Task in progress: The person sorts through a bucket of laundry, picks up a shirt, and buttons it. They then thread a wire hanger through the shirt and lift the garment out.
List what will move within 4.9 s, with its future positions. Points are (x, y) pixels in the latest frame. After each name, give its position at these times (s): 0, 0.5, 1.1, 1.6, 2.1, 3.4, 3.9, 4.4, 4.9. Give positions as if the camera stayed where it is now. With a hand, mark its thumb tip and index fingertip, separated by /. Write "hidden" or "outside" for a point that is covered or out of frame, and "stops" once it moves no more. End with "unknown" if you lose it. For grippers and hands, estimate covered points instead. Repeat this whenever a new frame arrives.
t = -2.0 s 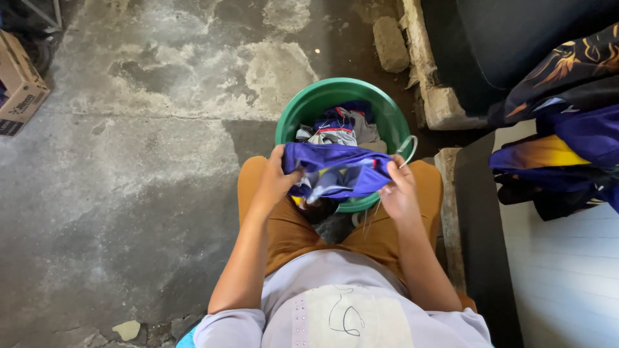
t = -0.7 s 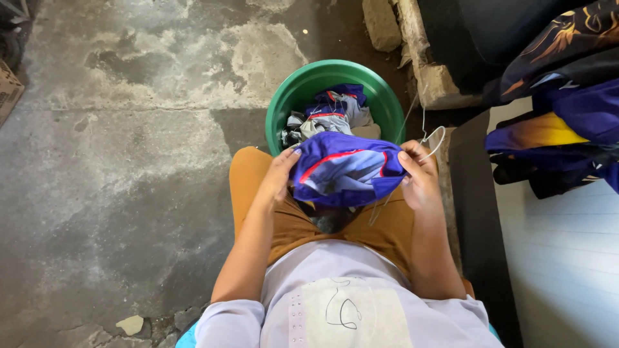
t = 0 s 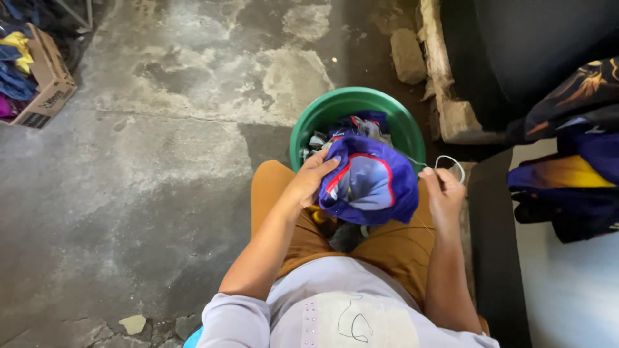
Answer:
purple collared jersey shirt: (368, 184) (348, 189) (351, 193) (350, 181) (354, 191) (353, 193) (354, 195) (357, 185) (369, 178)
white wire hanger: (422, 170) (437, 171) (390, 198) (389, 183) (381, 174) (389, 174) (388, 178) (400, 161) (388, 160)
left hand: (338, 158)/(347, 149) (334, 165)/(340, 160) (325, 171)/(330, 172) (301, 164)/(304, 161) (329, 174)/(329, 163) (324, 172)/(321, 171) (333, 175)/(329, 180) (318, 162)/(310, 157) (336, 174)/(336, 151)
right hand: (426, 170)/(422, 175) (473, 168)/(462, 187) (406, 181)/(412, 199) (402, 168)/(415, 191) (364, 170)/(383, 187) (394, 166)/(399, 176) (393, 178)/(403, 181) (406, 162)/(412, 163) (396, 155)/(400, 157)

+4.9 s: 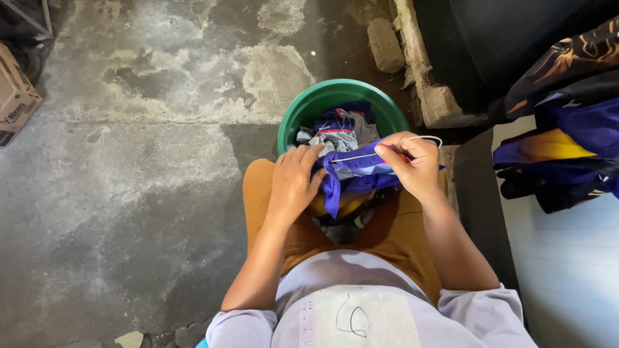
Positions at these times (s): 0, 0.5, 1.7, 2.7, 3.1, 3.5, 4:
purple collared jersey shirt: (356, 174) (351, 166) (352, 173) (344, 191) (358, 178) (367, 165) (360, 166)
white wire hanger: (372, 155) (332, 139) (311, 138) (364, 181) (366, 145) (377, 141) (381, 143)
left hand: (322, 173)/(321, 150) (297, 163)/(289, 158) (300, 160)/(303, 162) (325, 184)/(320, 192) (329, 175)/(303, 148) (346, 184)/(324, 169) (331, 176)/(328, 172)
right hand: (379, 150)/(384, 151) (408, 147)/(418, 136) (335, 211)/(340, 210) (381, 183)/(401, 157) (402, 179)/(410, 160) (404, 177)/(415, 154) (405, 179)/(416, 159)

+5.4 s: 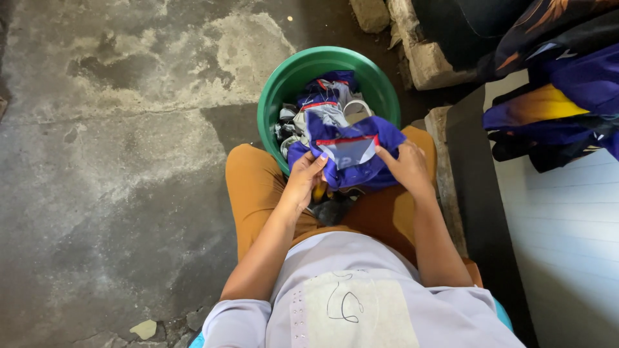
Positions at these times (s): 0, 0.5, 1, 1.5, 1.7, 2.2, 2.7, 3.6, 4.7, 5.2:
purple collared jersey shirt: (346, 157) (344, 154) (340, 155) (340, 155) (341, 156) (345, 158) (342, 159) (343, 159) (334, 156) (331, 156)
white wire hanger: (354, 118) (339, 109) (333, 111) hidden hidden hidden hidden hidden hidden hidden
left hand: (324, 155)/(327, 156) (326, 153)/(329, 154) (330, 155)/(330, 152) (342, 167)/(334, 165) (340, 166)/(334, 169) (337, 169)/(338, 169) (339, 169)/(334, 172) (339, 169)/(333, 165) (333, 174)/(332, 176) (325, 168)/(327, 167)
right hand: (378, 147)/(390, 142) (352, 164)/(353, 172) (351, 171)/(350, 161) (350, 171)/(350, 162) (350, 168)/(352, 169) (353, 166)/(350, 167) (349, 171)/(350, 173) (350, 169)/(352, 173) (331, 170)/(337, 167) (330, 173)/(336, 167)

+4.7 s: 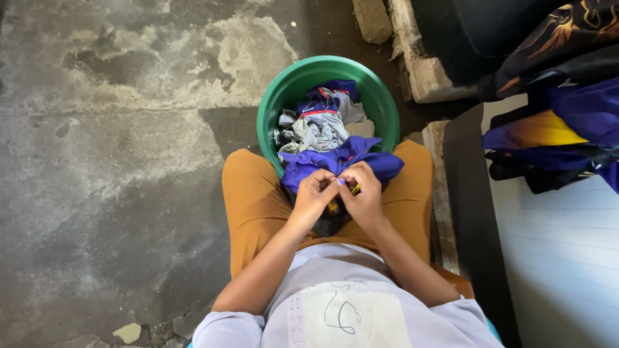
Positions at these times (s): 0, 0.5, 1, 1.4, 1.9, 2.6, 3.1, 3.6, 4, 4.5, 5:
left hand: (338, 182)/(337, 185) (330, 175)/(332, 174) (333, 176)/(335, 173) (336, 176)/(337, 178) (336, 177)/(334, 179) (327, 174)/(324, 173) (328, 174)/(326, 176) (347, 188)/(342, 189) (330, 169)/(328, 170) (328, 170)/(327, 173) (339, 180)/(337, 177)
right hand: (337, 179)/(344, 176) (336, 182)/(342, 177) (339, 182)/(347, 176) (339, 181)/(346, 171) (339, 181)/(342, 178) (375, 161)/(381, 152) (364, 171)/(361, 177) (355, 174)/(356, 180) (359, 174)/(359, 174) (356, 176)/(356, 175) (353, 175)/(356, 172)

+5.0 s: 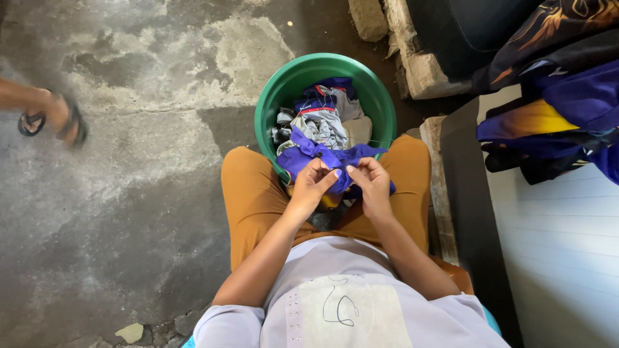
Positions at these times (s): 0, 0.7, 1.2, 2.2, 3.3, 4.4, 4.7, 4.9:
left hand: (337, 173)/(335, 171) (332, 174)/(322, 173) (332, 171)/(326, 174) (331, 174)/(327, 177) (329, 173)/(323, 173) (331, 174)/(333, 173) stops
right hand: (351, 169)/(354, 165) (343, 174)/(342, 169) (343, 173)/(343, 169) (344, 174)/(340, 174) (342, 174)/(340, 172) (333, 177)/(340, 168) stops

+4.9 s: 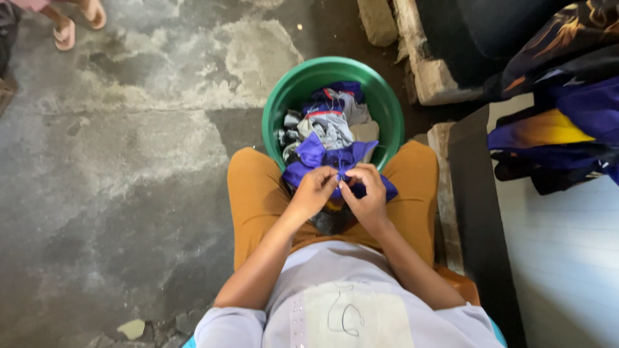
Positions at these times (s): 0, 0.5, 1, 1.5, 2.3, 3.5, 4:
purple collared jersey shirt: (337, 164) (334, 165) (335, 168) (325, 170) (338, 163) (358, 178) (342, 174)
white wire hanger: hidden hidden hidden hidden (323, 154) (389, 123) (362, 127)
left hand: (338, 178)/(341, 180) (339, 180)/(339, 180) (336, 181)/(335, 177) (304, 178)/(306, 175) (298, 177)/(301, 173) (302, 142)/(283, 129) (264, 149)/(282, 132)
right hand: (342, 182)/(349, 173) (344, 183)/(348, 174) (363, 170)/(362, 165) (348, 194)/(346, 194) (375, 168)/(367, 164) (368, 193)/(364, 186) (402, 166)/(392, 156)

